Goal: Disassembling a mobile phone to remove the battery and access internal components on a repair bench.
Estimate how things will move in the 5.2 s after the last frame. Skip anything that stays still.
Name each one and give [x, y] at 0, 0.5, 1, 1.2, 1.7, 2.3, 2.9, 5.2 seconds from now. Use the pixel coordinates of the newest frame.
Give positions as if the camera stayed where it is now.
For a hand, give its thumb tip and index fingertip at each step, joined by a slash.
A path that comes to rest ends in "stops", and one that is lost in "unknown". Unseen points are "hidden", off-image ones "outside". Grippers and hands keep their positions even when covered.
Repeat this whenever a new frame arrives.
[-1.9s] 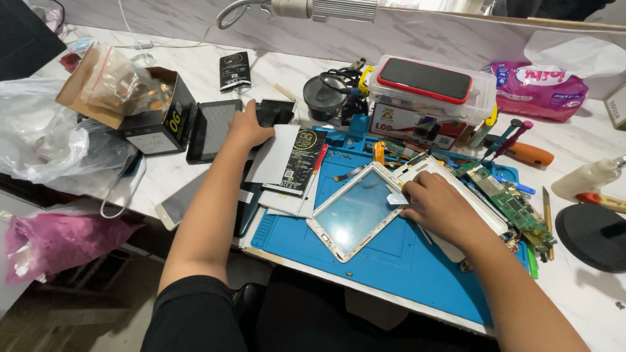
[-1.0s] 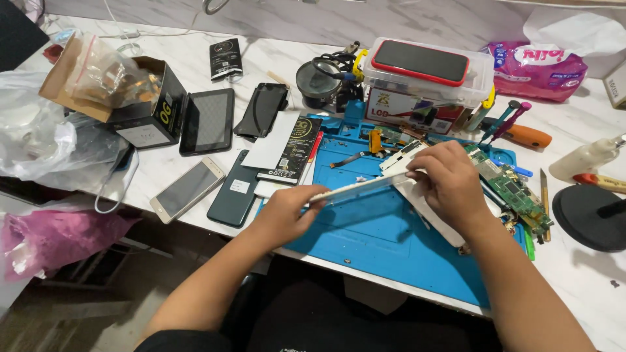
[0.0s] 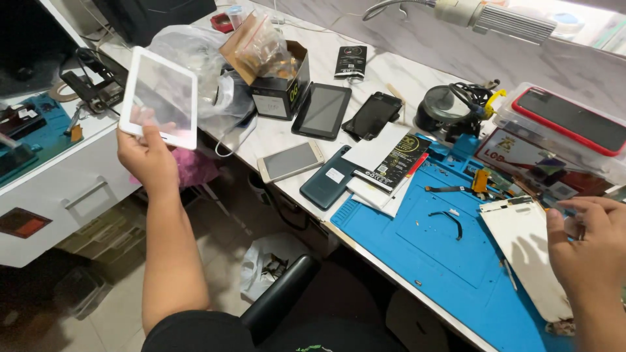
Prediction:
white-framed tablet touch glass: [161, 97] [170, 101] [200, 66] [215, 76] [259, 85] hidden hidden hidden
white tablet back cover: [528, 254] [528, 254] [528, 254] [528, 254] [528, 254] [536, 254] outside hidden
left hand: [145, 124]/[138, 115] [152, 117]/[153, 113] [198, 78]/[167, 66] [223, 84]/[208, 80] [355, 139]/[361, 121] [434, 208]/[442, 206] [516, 180]/[541, 155] unknown
right hand: [554, 213]/[567, 205] [548, 214]/[556, 211] [544, 215]/[547, 210] [545, 220]/[545, 211] [560, 227]/[562, 217] [568, 253]/[566, 251] [606, 229]/[575, 223] outside

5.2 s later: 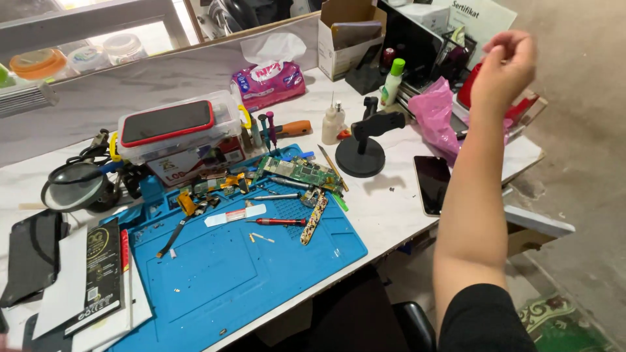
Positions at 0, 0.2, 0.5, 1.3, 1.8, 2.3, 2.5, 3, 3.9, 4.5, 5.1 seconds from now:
flat metal pry tool: [235, 214] [235, 214] [235, 214] [235, 214] [235, 214] hidden hidden hidden hidden [239, 213] [211, 213]
black phone body with circuit board: hidden hidden hidden [436, 76] [387, 99] [175, 204] [180, 203] [191, 207] [208, 217] [191, 211] [172, 206]
right hand: [498, 57]/[494, 46] [440, 84]/[449, 74] [437, 92]/[439, 83] [448, 82]/[455, 74] [402, 118]/[392, 114] [214, 201]/[206, 207] [209, 213]/[205, 189] [210, 238]/[199, 200] [230, 235]/[216, 212] [257, 205]/[252, 201] [225, 213]/[223, 222]

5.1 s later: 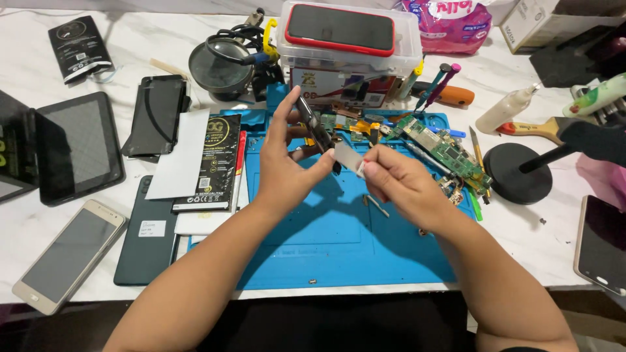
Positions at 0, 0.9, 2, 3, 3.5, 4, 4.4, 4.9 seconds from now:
flat metal pry tool: [351, 160] [347, 165] [363, 143] hidden hidden [381, 167] [371, 159] [375, 146]
black phone body with circuit board: [318, 134] [325, 138] [355, 179] [338, 211] [339, 244] [328, 163] [315, 161] [318, 158]
orange phone battery: hidden hidden hidden hidden hidden [329, 170] [312, 169] [318, 166]
left hand: [333, 154]/[296, 92] [336, 165]/[305, 97] [358, 191]/[345, 123] [347, 189]/[366, 193] [343, 236]/[366, 222] [328, 152]/[333, 124] [300, 122]/[323, 139] [298, 122]/[335, 139]
right hand: [369, 168]/[359, 176] [361, 168]/[356, 184] [375, 156]/[367, 166] [356, 186]/[366, 178] [359, 169]/[372, 168] [357, 184]/[374, 163] [370, 174]/[371, 156] [372, 160]/[376, 141]

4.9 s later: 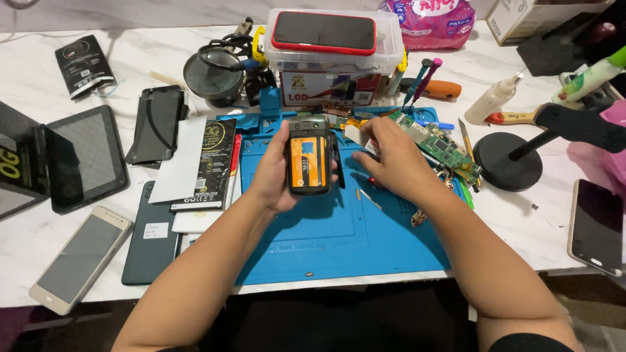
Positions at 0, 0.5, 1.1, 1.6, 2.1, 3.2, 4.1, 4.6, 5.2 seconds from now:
flat metal pry tool: [363, 141] [329, 172] [324, 173] [347, 162] [370, 151] [365, 178] [359, 182] [354, 181] [341, 157]
black phone body with circuit board: [308, 154] [290, 142] [286, 145] [313, 164] [301, 148] [328, 150] [333, 155] [330, 160] [303, 137]
black phone back cover: [338, 161] [314, 130] [317, 132] hidden hidden hidden hidden hidden [340, 141]
orange phone battery: [308, 162] [294, 149] [291, 150] [320, 152] [336, 146] [322, 207] stops
left hand: [286, 122]/[324, 136] [257, 123]/[290, 90] [243, 128]/[279, 98] [265, 140]/[304, 118] [264, 129]/[301, 99] [330, 178]/[314, 103] [334, 192]/[332, 111] [328, 187]/[333, 118] [302, 150]/[292, 108]
right hand: [362, 154]/[364, 136] [335, 181]/[334, 168] [327, 179]/[330, 177] [339, 169]/[340, 169] [343, 156]/[348, 142] [332, 190]/[352, 182] [334, 195]/[357, 188] [333, 195]/[351, 189] [348, 161]/[344, 158]

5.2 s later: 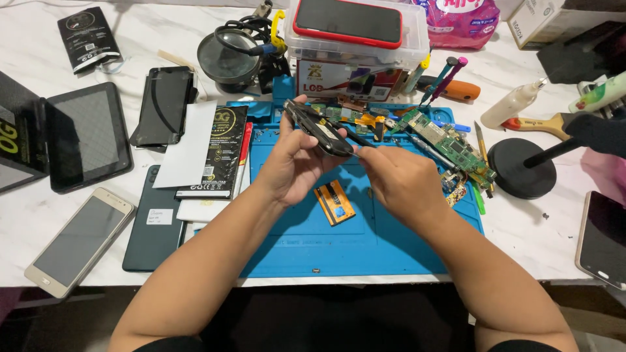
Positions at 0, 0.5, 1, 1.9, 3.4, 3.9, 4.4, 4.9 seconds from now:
flat metal pry tool: [356, 154] [354, 153] [349, 157] hidden hidden [379, 191] [420, 144] [463, 96]
black phone body with circuit board: [318, 130] [316, 129] [307, 134] [341, 140] [346, 142] [352, 152] [400, 132] [405, 128]
black phone back cover: [356, 137] [354, 135] [337, 130] hidden [355, 128] [366, 132] [366, 184] [336, 205]
black phone front bezel: hidden hidden hidden hidden hidden hidden [334, 166] [317, 190]
small silver-backed phone LCD: hidden hidden hidden hidden hidden hidden [342, 157] [329, 184]
left hand: [317, 144]/[308, 100] [317, 145]/[299, 101] [322, 149]/[283, 107] [352, 150]/[321, 99] [336, 131]/[335, 108] [343, 160]/[340, 114] [328, 177]/[342, 131] [330, 165]/[348, 157]
right hand: [364, 159]/[359, 155] [362, 160]/[357, 155] [367, 164]/[362, 162] [363, 166]/[358, 146] [370, 160]/[368, 151] [367, 177]/[376, 166] [433, 121]/[429, 116] [450, 101]/[425, 108]

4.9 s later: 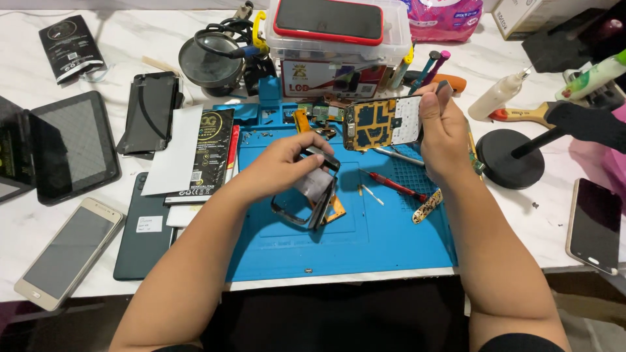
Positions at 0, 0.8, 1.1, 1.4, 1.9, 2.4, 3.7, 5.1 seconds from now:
flat metal pry tool: [443, 89] [434, 93] [386, 143] [346, 186] [339, 195] hidden hidden hidden
black phone body with circuit board: [385, 123] [373, 128] [359, 187] [358, 223] [354, 226] [354, 226] [332, 150] [286, 148]
black phone back cover: [323, 203] [321, 214] [321, 214] [314, 213] [305, 204] [314, 224] stops
black phone front bezel: [303, 190] [300, 207] [305, 200] [305, 193] [302, 184] [294, 191] hidden hidden
small silver-backed phone LCD: [314, 183] hidden hidden hidden [250, 99] [112, 91] [135, 113] [135, 113]
left hand: [315, 164]/[333, 155] [319, 191]/[326, 169] [296, 232]/[309, 198] [318, 196]/[313, 193] [255, 96]/[260, 101] [121, 98]/[78, 94] [322, 147]/[343, 118] [322, 148]/[269, 134]
right hand: [431, 95]/[407, 103] [419, 97]/[408, 108] [375, 144]/[363, 154] [339, 186]/[327, 186] [342, 196]/[328, 190] [338, 186]/[322, 156] [377, 138]/[371, 129] [354, 159]/[333, 146]

